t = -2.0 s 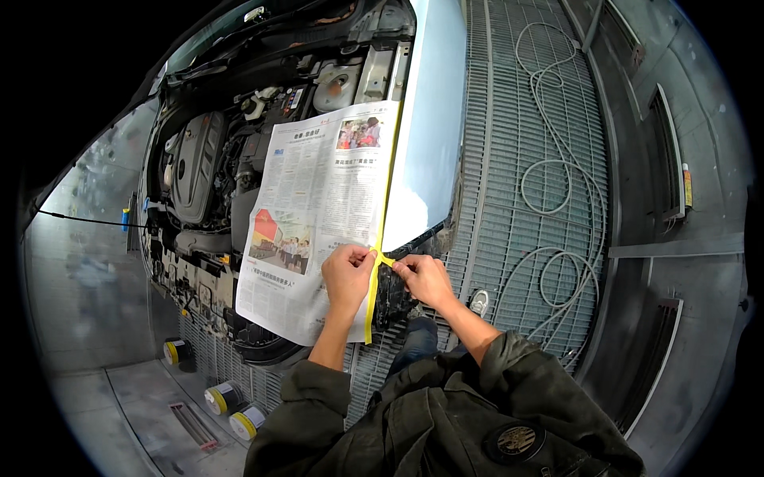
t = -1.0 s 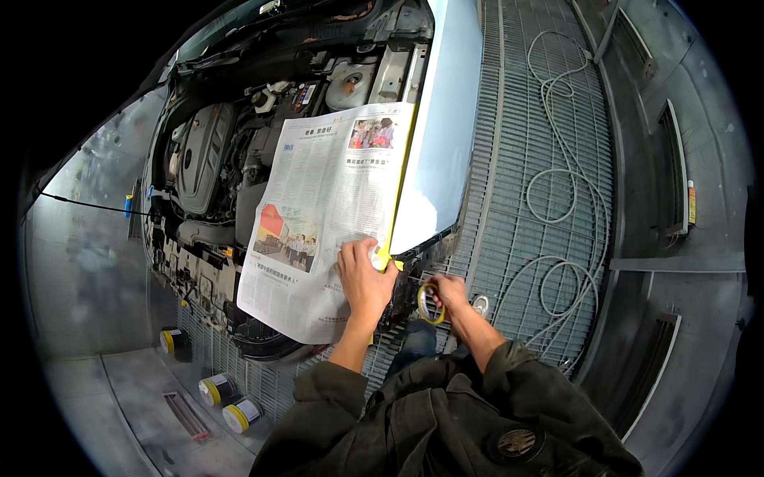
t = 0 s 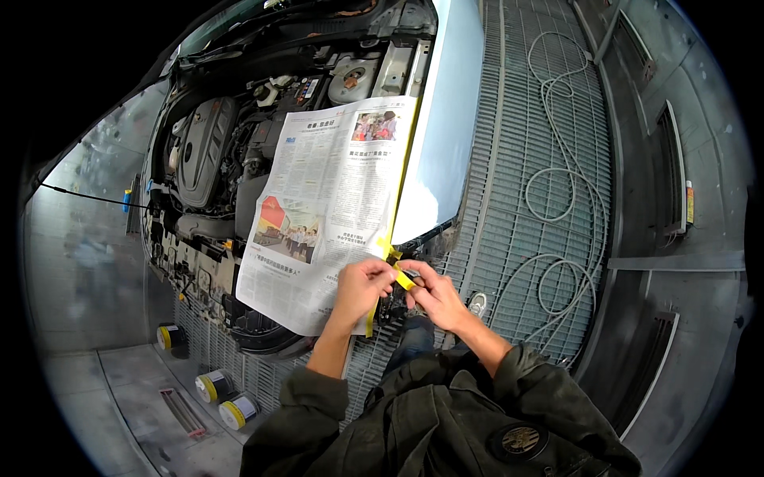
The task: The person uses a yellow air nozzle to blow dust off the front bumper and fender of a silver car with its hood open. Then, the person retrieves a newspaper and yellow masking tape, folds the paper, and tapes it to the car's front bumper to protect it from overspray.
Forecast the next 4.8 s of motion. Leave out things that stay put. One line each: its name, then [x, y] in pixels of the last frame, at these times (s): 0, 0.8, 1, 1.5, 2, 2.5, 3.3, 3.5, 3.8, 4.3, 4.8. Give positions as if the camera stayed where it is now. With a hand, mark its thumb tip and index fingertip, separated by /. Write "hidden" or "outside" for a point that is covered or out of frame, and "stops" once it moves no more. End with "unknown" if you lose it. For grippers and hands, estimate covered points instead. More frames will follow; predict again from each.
yellow masking tape roll: [406, 281] [402, 259] [415, 288] [441, 300] [439, 300] [443, 300] [275, 256] [238, 276] [250, 291] [242, 273] [231, 265]
large newspaper sheet: [327, 211] [327, 211] [327, 211] [327, 211] [327, 211] [327, 211] [310, 229] [275, 253] [281, 262] [277, 266] [284, 261]
left hand: [393, 272]/[392, 273] [390, 255]/[376, 244] [392, 255]/[378, 244] [389, 253]/[378, 244] [393, 251]/[381, 245] [379, 243]/[372, 242] [275, 308]/[266, 305] [288, 307]/[283, 305] [288, 303]/[292, 303] [287, 306]/[286, 305] [321, 294]/[311, 286]
right hand: [415, 287]/[406, 264] [405, 259]/[406, 263] [417, 258]/[410, 267] [443, 275]/[434, 280] [438, 276]/[429, 283] [441, 276]/[432, 283] [292, 281]/[273, 281] [265, 298]/[257, 307] [271, 298]/[273, 294] [270, 286]/[266, 288] [258, 276]/[255, 276]

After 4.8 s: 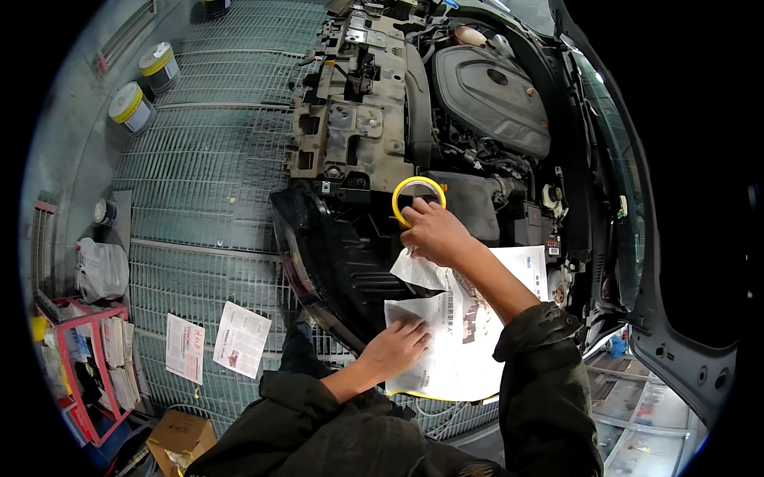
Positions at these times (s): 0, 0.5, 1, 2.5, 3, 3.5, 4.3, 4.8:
yellow masking tape roll: [419, 202] [480, 149] [575, 131] hidden hidden hidden hidden hidden
small newspaper piece: [418, 267] [446, 200] [496, 111] hidden hidden hidden hidden hidden
right hand: [415, 253]/[412, 246] [447, 176]/[451, 165] [527, 116]/[536, 125] unknown

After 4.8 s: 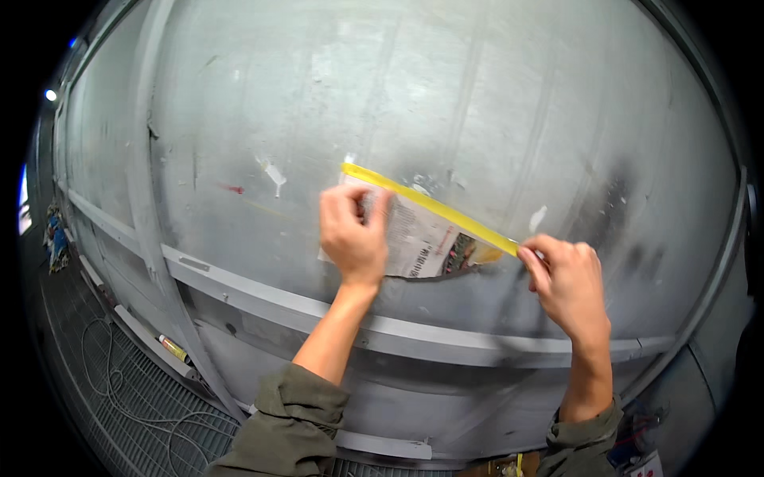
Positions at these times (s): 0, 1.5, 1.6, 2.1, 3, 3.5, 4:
yellow masking tape roll: hidden [438, 368] [419, 390] outside hidden hidden hidden
small newspaper piece: [420, 238] [302, 263] [302, 357] hidden hidden hidden hidden
left hand: [392, 196]/[374, 198] [350, 353]/[347, 350] [348, 420]/[340, 424] outside unknown
right hand: [525, 250]/[529, 249] [430, 366]/[436, 365] [408, 396]/[405, 390] outside unknown

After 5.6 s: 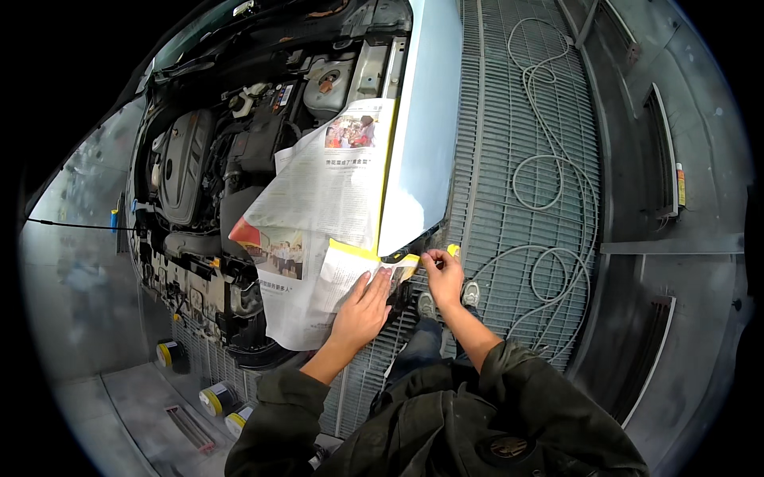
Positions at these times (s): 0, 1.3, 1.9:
yellow masking tape roll: [452, 253] [443, 273] [463, 276]
left hand: [388, 309]/[386, 281] [356, 315]/[320, 284] [349, 331]/[320, 316]
right hand: [421, 256]/[424, 257] [428, 275]/[428, 278] [459, 276]/[453, 284]

